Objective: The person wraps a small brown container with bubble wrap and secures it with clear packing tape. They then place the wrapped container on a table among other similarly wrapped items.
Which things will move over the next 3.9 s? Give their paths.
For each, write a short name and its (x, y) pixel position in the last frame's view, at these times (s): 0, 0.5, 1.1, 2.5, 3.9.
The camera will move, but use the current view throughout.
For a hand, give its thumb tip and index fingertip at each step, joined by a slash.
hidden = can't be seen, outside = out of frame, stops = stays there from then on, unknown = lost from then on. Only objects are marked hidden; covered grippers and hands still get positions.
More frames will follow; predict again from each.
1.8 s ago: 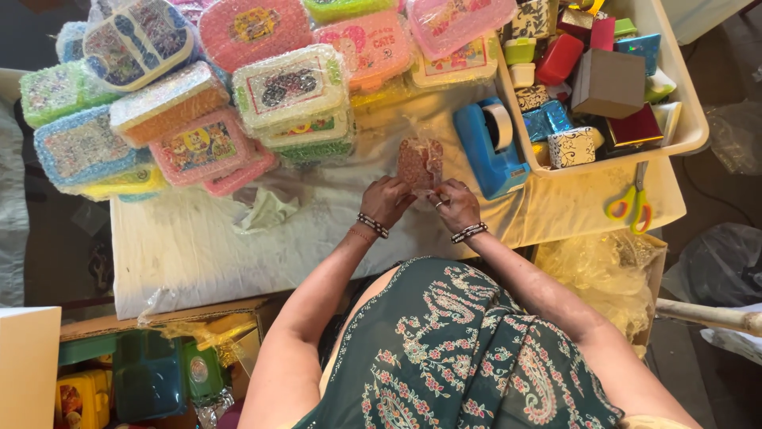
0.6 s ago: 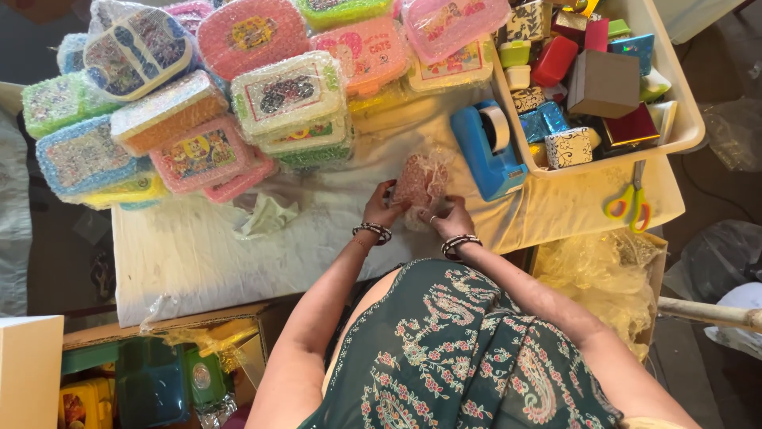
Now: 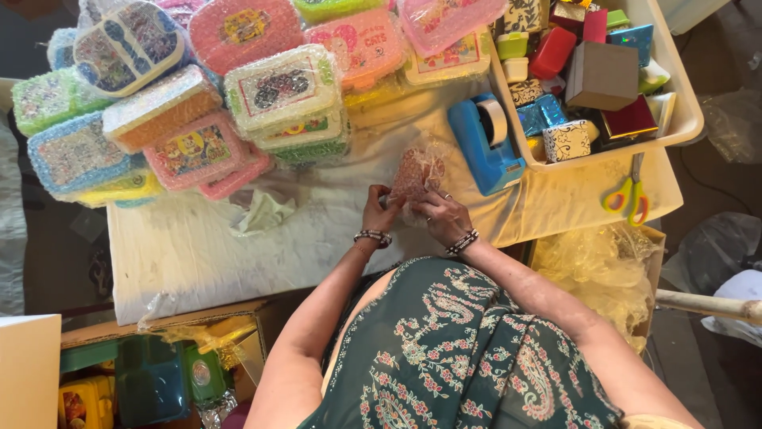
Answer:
right hand: (429, 210)/(412, 205) (428, 208)/(418, 201) (508, 153)/(512, 158) (512, 178)/(511, 189) (407, 214)/(413, 202)

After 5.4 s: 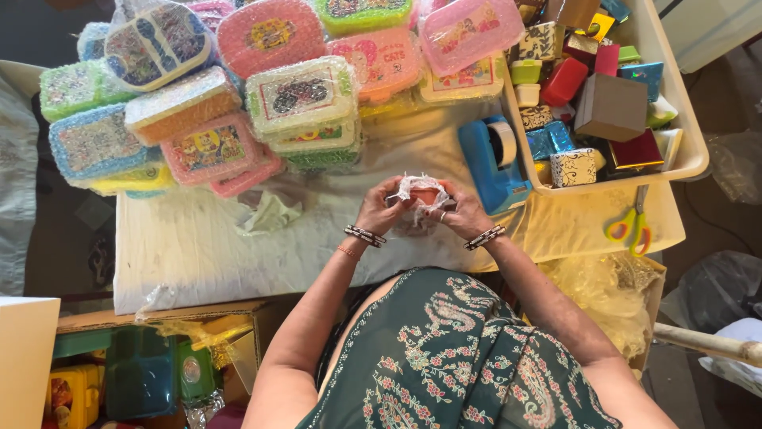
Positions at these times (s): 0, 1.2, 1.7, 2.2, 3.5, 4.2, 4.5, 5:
small brown container in bubble wrap: (420, 201) (428, 202) (446, 201) (437, 202) (420, 210) stops
left hand: (414, 199)/(410, 182) (431, 215)/(425, 186) (442, 216)/(433, 191) (433, 211)/(428, 192) (414, 215)/(408, 192) (412, 210)/(413, 201) (420, 213)/(414, 199) (421, 211)/(414, 199)
right hand: (427, 213)/(430, 184) (438, 195)/(439, 191) (476, 177)/(474, 180) (564, 136)/(563, 143) (434, 201)/(433, 195) (437, 216)/(430, 201) (426, 207)/(430, 199) (427, 207)/(433, 201)

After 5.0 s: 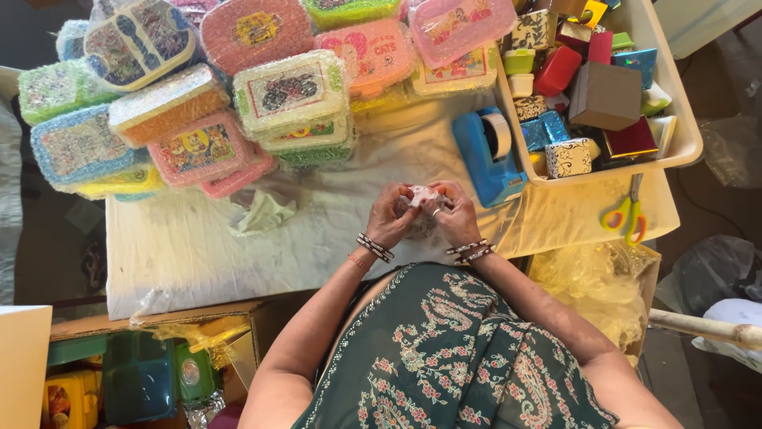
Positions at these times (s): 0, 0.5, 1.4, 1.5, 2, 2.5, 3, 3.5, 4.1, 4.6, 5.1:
small brown container in bubble wrap: (420, 205) (417, 205) (410, 199) (410, 198) (407, 190) (399, 191) stops
left hand: (418, 206)/(411, 195) (408, 205)/(411, 195) (416, 199)/(399, 167) (415, 202)/(395, 168) (415, 203)/(396, 179) (405, 201)/(385, 179) stops
right hand: (424, 202)/(430, 196) (428, 207)/(420, 203) (426, 202)/(426, 183) (427, 203)/(426, 184) (445, 202)/(455, 176) (527, 176)/(528, 177) (506, 165)/(508, 173) (533, 182)/(527, 191) (512, 191)/(513, 201) (525, 195)/(524, 198) (525, 202)/(531, 198)

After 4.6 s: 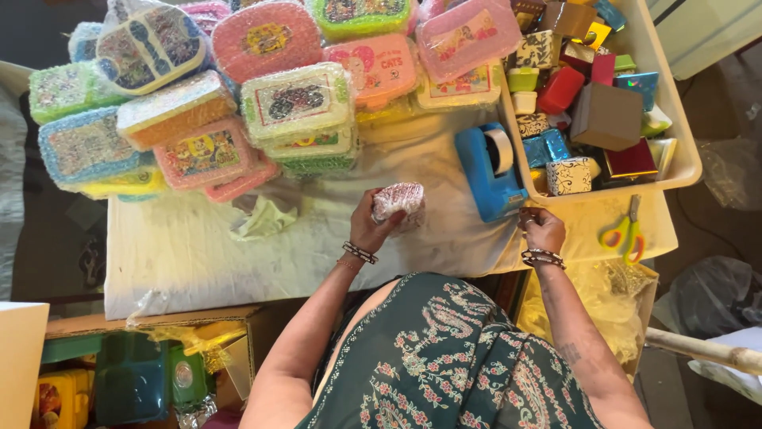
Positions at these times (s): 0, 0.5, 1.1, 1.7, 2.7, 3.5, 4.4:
small brown container in bubble wrap: (399, 204) (398, 204) (397, 204) (406, 203) (406, 199) (408, 210) (449, 216)
left hand: (403, 213)/(384, 191) (403, 213)/(383, 191) (400, 213)/(381, 191) (412, 215)/(389, 192) (408, 217)/(408, 194) (409, 229)/(409, 205) (423, 239)/(418, 221)
right hand: (523, 209)/(522, 211) (524, 215)/(529, 212) (524, 241)/(529, 238) (417, 211)/(419, 214) (411, 207)/(425, 203) (437, 219)/(447, 216) (473, 223)/(482, 211)

